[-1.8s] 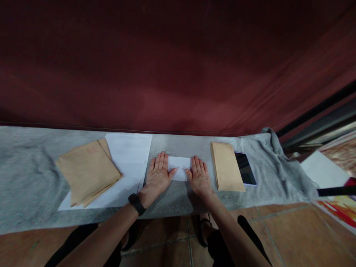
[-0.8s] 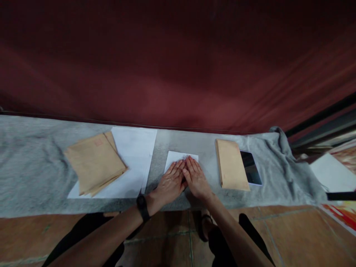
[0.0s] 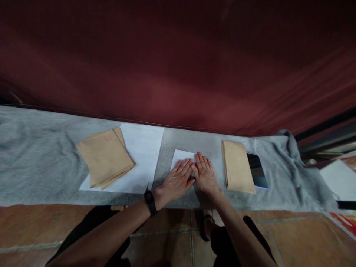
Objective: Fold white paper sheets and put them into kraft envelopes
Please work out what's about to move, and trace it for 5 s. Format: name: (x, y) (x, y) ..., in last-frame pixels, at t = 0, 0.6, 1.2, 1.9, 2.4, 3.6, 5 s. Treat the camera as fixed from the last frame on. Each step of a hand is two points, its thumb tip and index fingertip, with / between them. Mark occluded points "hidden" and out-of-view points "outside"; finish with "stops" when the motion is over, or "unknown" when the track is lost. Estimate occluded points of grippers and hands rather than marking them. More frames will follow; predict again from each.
left hand: (193, 180)/(193, 166) (186, 166)/(183, 153) (185, 166)/(181, 151) (187, 173)/(189, 160) (186, 175)/(187, 162) unknown
right hand: (193, 168)/(195, 157) (195, 168)/(200, 156) (200, 168)/(204, 157) (191, 174)/(193, 161) (197, 170)/(198, 158) (204, 165)/(202, 164) (189, 174)/(192, 161)

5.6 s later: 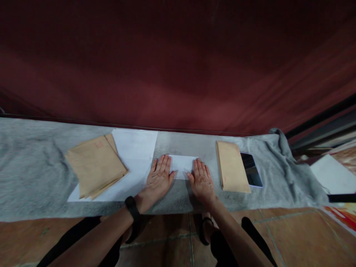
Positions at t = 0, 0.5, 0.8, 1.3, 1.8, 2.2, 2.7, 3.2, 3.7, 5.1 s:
left hand: (174, 172)/(171, 158) (184, 177)/(187, 164) (183, 178)/(188, 165) (181, 171)/(180, 158) (179, 169)/(175, 155) (177, 166)/(176, 154) (175, 157)/(177, 159) (174, 172)/(178, 173) (173, 181)/(179, 179) (179, 174)/(171, 160)
right hand: (190, 175)/(195, 162) (185, 170)/(186, 159) (185, 169)/(186, 159) (186, 170)/(189, 158) (191, 170)/(196, 159) (194, 169)/(198, 158) (198, 164)/(200, 152) (206, 169)/(194, 165) (189, 169)/(183, 162) (189, 172)/(196, 160)

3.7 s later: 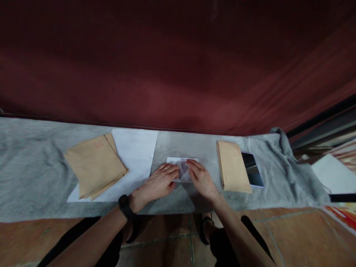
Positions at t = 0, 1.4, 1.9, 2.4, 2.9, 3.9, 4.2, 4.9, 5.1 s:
folded white paper sheet: (183, 170) (183, 170) (183, 169) (183, 168) (184, 170) (179, 175) (181, 170) (184, 157) (184, 157)
kraft envelope with red stamp box: (101, 166) (101, 166) (101, 166) (101, 166) (101, 166) (101, 166) (94, 163) (136, 173) (140, 173)
left hand: (174, 181)/(179, 179) (180, 174)/(171, 160) (179, 176)/(179, 160) (179, 179)/(184, 165) (177, 175)/(174, 160) (159, 164)/(159, 165) (116, 177)/(113, 177) (162, 186)/(167, 179) (168, 193)/(168, 163)
right hand: (190, 169)/(184, 162) (190, 172)/(197, 160) (183, 175)/(186, 160) (181, 176)/(184, 163) (191, 173)/(196, 161) (191, 170)/(188, 171) (193, 167)/(191, 166) (163, 180)/(161, 180) (172, 181)/(170, 177)

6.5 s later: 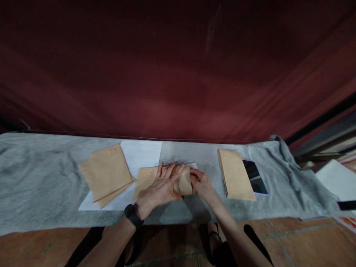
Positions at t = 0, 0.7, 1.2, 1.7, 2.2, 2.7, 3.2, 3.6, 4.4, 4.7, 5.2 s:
folded white paper sheet: (188, 165) (188, 165) (188, 165) (183, 181) (197, 159) (197, 166) (196, 166) hidden hidden hidden hidden
kraft envelope with red stamp box: (164, 182) (175, 181) (169, 168) (160, 168) (159, 167) (165, 167) (173, 170) (179, 166) (179, 164) (183, 174) (182, 174)
left hand: (180, 198)/(183, 167) (172, 197)/(177, 167) (164, 182)/(168, 156) (154, 180)/(157, 154) (154, 180)/(156, 153) (160, 180)/(162, 153) (169, 184)/(171, 155) (173, 178)/(170, 152) (178, 179)/(176, 170) (172, 180)/(172, 167) (187, 175)/(187, 163)
right hand: (190, 176)/(185, 174) (195, 174)/(190, 177) (205, 163)/(204, 167) (196, 175)/(199, 176) (208, 161)/(212, 165) (202, 168)/(204, 170) (194, 172)/(194, 170) (198, 169)/(197, 171) (198, 174)/(197, 169) (198, 174)/(196, 167) (183, 191)/(181, 177)

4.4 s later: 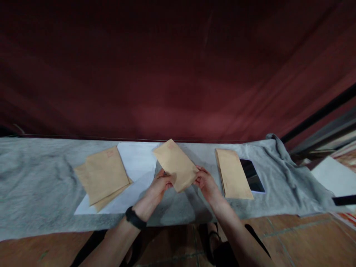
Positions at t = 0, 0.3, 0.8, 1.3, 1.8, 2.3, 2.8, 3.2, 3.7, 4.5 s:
kraft envelope with red stamp box: (176, 165) (181, 175) stops
left hand: (175, 180)/(173, 171) (169, 181)/(170, 168) (185, 175)/(184, 164) (184, 165)/(187, 156) (184, 179)/(188, 170) (180, 194)/(177, 177) (181, 192)/(175, 177) (180, 202)/(190, 197) (186, 220)/(192, 199) (186, 225)/(191, 210)
right hand: (195, 174)/(194, 170) (195, 175)/(194, 167) (181, 192)/(179, 178) (179, 213)/(174, 190) (185, 200)/(178, 194) (187, 195)/(182, 185) (185, 183)/(183, 170) (185, 167)/(186, 156) (182, 165)/(183, 155) (172, 199)/(165, 191)

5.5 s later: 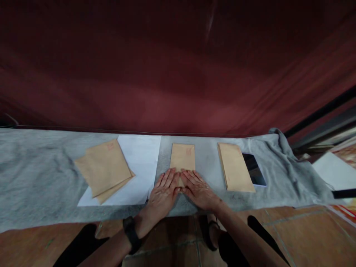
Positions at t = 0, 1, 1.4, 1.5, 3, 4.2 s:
kraft envelope with red stamp box: (182, 167) (182, 168) (188, 153) hidden (183, 172) (183, 172)
left hand: (176, 188)/(178, 174) (176, 186)/(169, 166) (177, 172)/(177, 166) (181, 175)/(180, 170) (192, 214)/(201, 195) (191, 233)/(199, 204)
right hand: (183, 190)/(180, 175) (190, 188)/(185, 175) (190, 178)/(187, 164) unknown

